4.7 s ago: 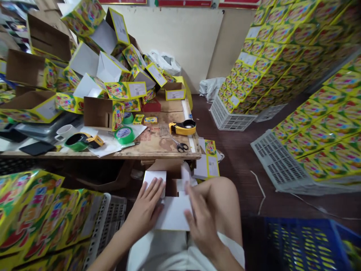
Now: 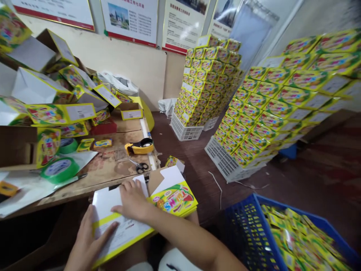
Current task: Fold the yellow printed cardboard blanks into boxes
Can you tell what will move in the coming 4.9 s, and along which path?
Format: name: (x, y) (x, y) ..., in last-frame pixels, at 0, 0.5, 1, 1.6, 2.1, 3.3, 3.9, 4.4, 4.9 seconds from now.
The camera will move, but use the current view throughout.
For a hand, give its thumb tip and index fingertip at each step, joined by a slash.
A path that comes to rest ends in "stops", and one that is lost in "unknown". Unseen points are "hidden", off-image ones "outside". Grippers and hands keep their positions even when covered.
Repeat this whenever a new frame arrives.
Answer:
stack of flat yellow box blanks: (146, 211) (148, 226) (172, 203) stops
yellow printed cardboard box: hidden (152, 209) (131, 205) (137, 201) (136, 202) hidden outside hidden hidden
yellow printed cardboard box: hidden hidden hidden hidden hidden hidden (143, 208) (136, 219) (122, 201)
left hand: (113, 219)/(94, 204) (97, 221)/(85, 203) (108, 194)/(97, 209) (105, 210)/(113, 185) (137, 211)/(138, 185) unknown
right hand: (109, 208)/(119, 188) (109, 195)/(117, 193) (95, 215)/(104, 218) (127, 202)/(128, 207) (141, 203)/(137, 196) (171, 157)/(167, 157) (121, 194)/(123, 187) (115, 189)/(123, 193) (121, 196)/(126, 206)

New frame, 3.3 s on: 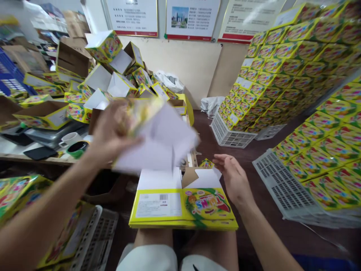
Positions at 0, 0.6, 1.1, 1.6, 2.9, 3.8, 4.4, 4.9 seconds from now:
yellow printed cardboard box: hidden (186, 199) (185, 207) (175, 185) (175, 196) (80, 1) hidden hidden
yellow printed cardboard box: hidden hidden hidden hidden hidden (183, 200) (190, 205) (196, 203)
right hand: (225, 159)/(217, 158) (163, 178)/(165, 172) (165, 172)/(170, 178) (176, 181)/(179, 191) (182, 183)/(187, 169) (165, 179)/(166, 173) (166, 174)/(170, 173) (172, 212)/(169, 215)

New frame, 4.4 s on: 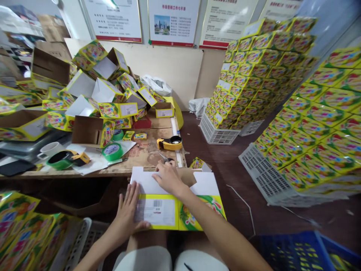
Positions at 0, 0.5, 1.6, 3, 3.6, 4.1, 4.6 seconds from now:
yellow printed cardboard box: (178, 202) (165, 201) (164, 190) (174, 191) (169, 194) (178, 193) outside
left hand: (151, 218)/(142, 185) (152, 197)/(155, 197) (134, 172)/(135, 170) (174, 197)/(178, 178) (147, 183)/(145, 183) (154, 187)/(148, 170) (138, 91)/(107, 56)
right hand: (153, 175)/(157, 174) (147, 204)/(147, 208) (166, 180)/(169, 189) (187, 167)/(186, 160) (175, 180)/(179, 166) (197, 161)/(197, 155) (200, 163)/(199, 160)

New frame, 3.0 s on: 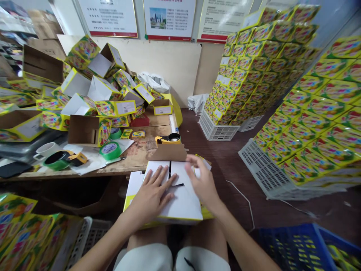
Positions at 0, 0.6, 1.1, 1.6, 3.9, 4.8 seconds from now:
yellow printed cardboard box: (172, 188) (167, 191) (176, 190) outside hidden hidden
left hand: (173, 195)/(177, 175) (145, 180)/(144, 180) (152, 185)/(146, 168) (132, 85)/(97, 48) (150, 181)/(154, 165) (146, 175)/(146, 171)
right hand: (185, 164)/(185, 156) (174, 177)/(178, 163) (196, 157)/(196, 151) (199, 159)/(198, 156) (165, 175)/(166, 180) (171, 173)/(175, 169)

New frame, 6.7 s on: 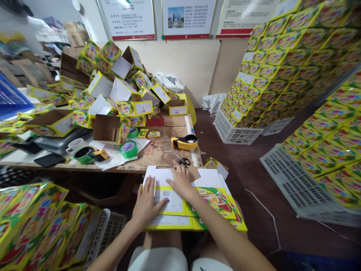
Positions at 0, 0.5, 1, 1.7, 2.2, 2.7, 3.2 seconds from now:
yellow printed cardboard box: (189, 197) (190, 206) (177, 189) (178, 195) (182, 197) (180, 200) (149, 80)
left hand: (165, 198)/(156, 177) (161, 191)/(145, 172) unknown
right hand: (167, 178)/(170, 170) (170, 172)/(172, 174) (179, 187)/(181, 196) (194, 193)/(199, 171) (187, 159)/(185, 165) (181, 181)/(185, 166) (215, 162)/(211, 162)

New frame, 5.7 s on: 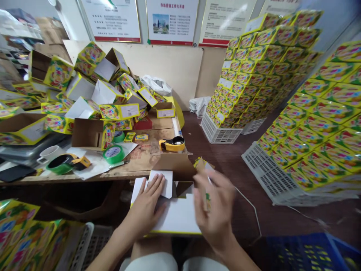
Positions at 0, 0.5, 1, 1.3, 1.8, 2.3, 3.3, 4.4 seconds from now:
yellow printed cardboard box: (174, 199) (174, 198) (175, 202) (147, 143) (98, 20) (98, 20) hidden hidden
yellow printed cardboard box: hidden hidden hidden hidden (178, 204) (179, 205) (161, 190) (172, 205)
left hand: (167, 203)/(168, 180) (178, 209)/(179, 189) (154, 198)/(153, 188) (134, 154)/(136, 122) (121, 130)/(74, 112) (149, 208)/(135, 187) (138, 172)/(141, 176) (147, 194)/(147, 187)
right hand: (192, 189)/(191, 173) (199, 156)/(184, 158) (186, 176)/(191, 164) (214, 173)/(204, 171) (161, 187)/(162, 178) (154, 189)/(154, 182) (159, 197)/(160, 207) (174, 192)/(181, 190)

